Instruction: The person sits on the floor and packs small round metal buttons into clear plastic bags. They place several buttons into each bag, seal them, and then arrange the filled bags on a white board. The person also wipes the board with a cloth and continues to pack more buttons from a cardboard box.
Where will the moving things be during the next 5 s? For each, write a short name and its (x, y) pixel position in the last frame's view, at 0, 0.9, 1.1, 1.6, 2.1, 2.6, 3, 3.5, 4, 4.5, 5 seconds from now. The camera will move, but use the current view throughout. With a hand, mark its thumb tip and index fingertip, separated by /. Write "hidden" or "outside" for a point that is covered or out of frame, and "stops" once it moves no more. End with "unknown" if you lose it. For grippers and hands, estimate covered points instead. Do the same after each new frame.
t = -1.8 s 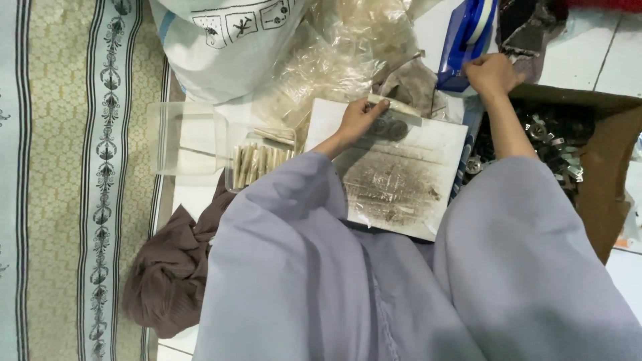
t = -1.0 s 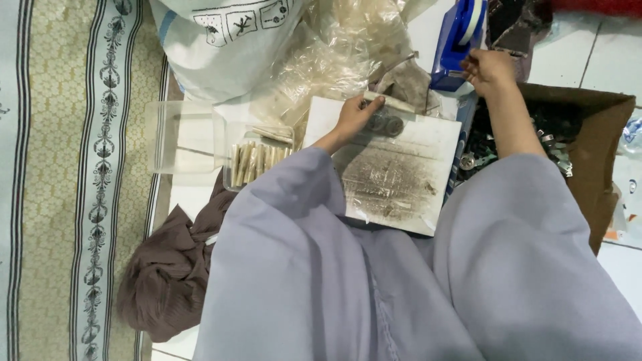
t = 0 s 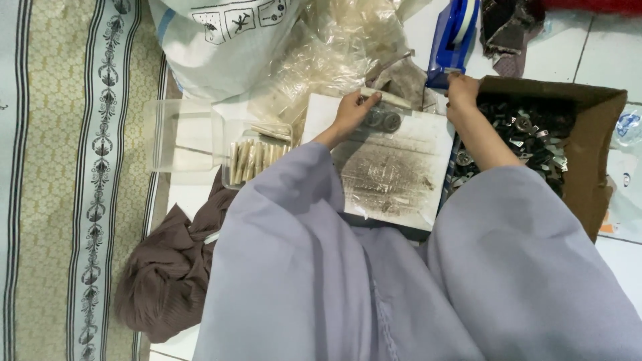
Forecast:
small clear bag of metal buttons: (384, 108) (383, 109) (383, 110) (385, 109) (388, 111) (397, 98) (404, 108) (405, 104) (403, 109) (401, 115) (368, 123)
left hand: (381, 92)/(375, 102) (383, 93)/(376, 103) (383, 93)/(378, 103) (384, 93)/(379, 102) (383, 96)/(380, 104) (388, 85)/(385, 93) (404, 94)/(406, 99) (410, 95)/(407, 97) (410, 97)/(405, 100) (412, 119)/(404, 112) (377, 135)/(370, 117)
right hand: (453, 76)/(450, 79) (452, 87)/(447, 89) (452, 84)/(449, 86) (445, 92)/(447, 93) (436, 84)/(437, 81) (417, 99)/(419, 92) (415, 102)/(417, 94) (412, 101)/(414, 95) (407, 110)/(440, 87) (407, 125)/(409, 117) (375, 106)/(377, 116)

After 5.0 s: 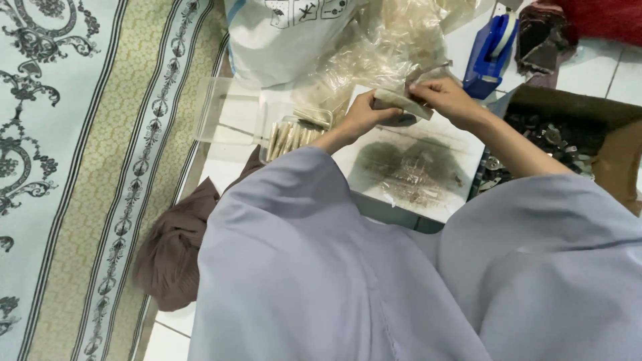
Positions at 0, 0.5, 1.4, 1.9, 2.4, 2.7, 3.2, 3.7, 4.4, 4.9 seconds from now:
small clear bag of metal buttons: (400, 104) (314, 111) (295, 90) (302, 96) (304, 105) (307, 109) (305, 113) (305, 110) (301, 94) (301, 94)
dirty beige-brown wiping cloth: (431, 73) (431, 73) (431, 73) (431, 73) (431, 73) (431, 73) (431, 73) (431, 73) (426, 63) (417, 65)
left hand: (408, 116)/(402, 101) (337, 111)/(335, 107) (299, 94)/(287, 83) (316, 112)/(319, 113) (308, 117)/(312, 114) (309, 113)/(311, 113) (300, 113)/(302, 112) (303, 115)/(306, 102) (394, 83)/(401, 70) (413, 69)/(420, 45)
right hand: (409, 87)/(410, 98) (334, 110)/(334, 103) (323, 95)/(321, 93) (324, 103)/(323, 98) (321, 110)/(322, 105) (326, 114)/(323, 110) (326, 116)/(323, 114) (322, 123)/(317, 108) (418, 75)/(423, 81) (418, 66)/(410, 62)

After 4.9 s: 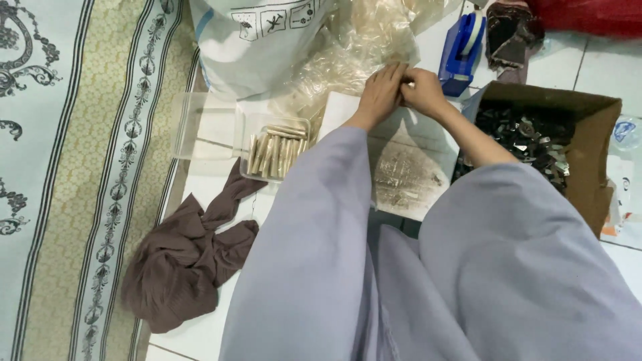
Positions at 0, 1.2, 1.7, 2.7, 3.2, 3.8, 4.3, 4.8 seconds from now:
dirty beige-brown wiping cloth: (403, 85) (424, 132) (412, 139) (416, 141) (415, 137) (414, 138) (430, 126) (422, 131)
left hand: (399, 87)/(405, 63) (421, 97)/(410, 118) (409, 105)/(403, 113) (419, 96)/(409, 109) (415, 99)/(414, 109) (423, 119)/(415, 124) (421, 122)/(415, 122) (425, 101)/(404, 103)
right hand: (404, 86)/(395, 81) (437, 109)/(432, 115) (411, 107)/(408, 98) (425, 111)/(422, 113) (411, 96)/(414, 106) (420, 97)/(417, 102) (446, 77)/(444, 75) (425, 98)/(418, 101)

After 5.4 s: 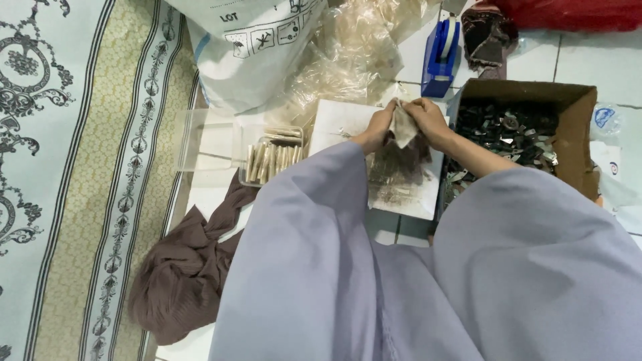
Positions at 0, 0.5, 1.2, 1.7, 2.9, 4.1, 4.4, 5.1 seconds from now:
dirty beige-brown wiping cloth: (406, 133) (403, 141) (403, 138) (401, 119) (398, 115) (403, 66) (404, 68) (408, 85)
left hand: (404, 96)/(399, 113) (391, 96)/(389, 106) (396, 97)/(396, 107) (399, 109)/(387, 103) (399, 112)/(399, 110) (392, 62)/(387, 62) (410, 73)/(376, 59) (475, 189)/(481, 164)
right hand: (402, 103)/(407, 104) (401, 100)/(405, 104) (393, 101)/(391, 111) (401, 119)/(400, 117) (391, 125)/(392, 120) (419, 67)/(413, 64) (417, 86)/(421, 74) (495, 186)/(512, 154)

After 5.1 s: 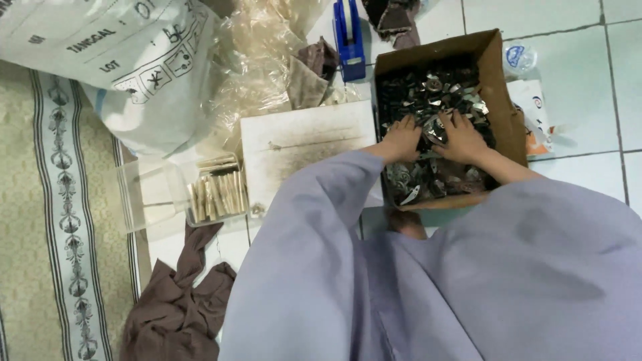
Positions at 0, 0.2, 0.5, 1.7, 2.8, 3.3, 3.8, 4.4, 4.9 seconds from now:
left hand: (418, 154)/(418, 128) (406, 166)/(413, 139) (401, 155)/(406, 147) (397, 173)/(412, 157) (398, 190)/(397, 189) (403, 165)/(400, 167) (398, 200)/(421, 191) (396, 185)/(417, 159) (401, 211)/(397, 201)
right hand: (432, 148)/(440, 112) (437, 162)/(441, 128) (446, 162)/(442, 140) (436, 178)/(443, 148) (456, 188)/(460, 190) (442, 167)/(443, 150) (445, 200)/(455, 189) (425, 158)/(429, 156) (413, 202)/(415, 200)

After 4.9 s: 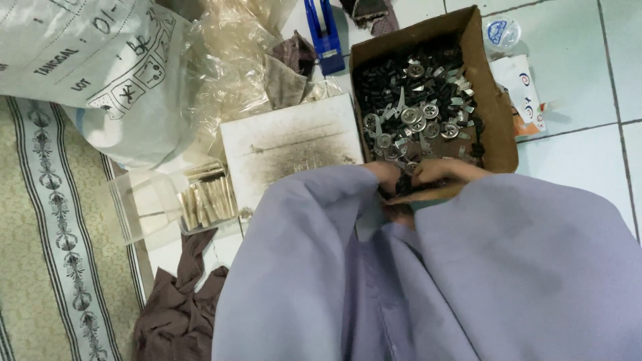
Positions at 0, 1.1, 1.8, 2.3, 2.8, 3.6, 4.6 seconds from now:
round metal button: hidden hidden (397, 93) (368, 90) (334, 109) (342, 115) (341, 106)
left hand: (398, 196)/(394, 185) (397, 125)/(400, 122) (394, 95)/(392, 87) (364, 88)/(363, 83) (324, 113)/(324, 104) (337, 138)/(334, 112) (385, 110)/(384, 111)
right hand: (408, 186)/(411, 183) (415, 116)/(414, 103) (401, 95)/(401, 88) (367, 90)/(371, 83) (331, 109)/(336, 102) (343, 128)/(336, 110) (396, 115)/(388, 97)

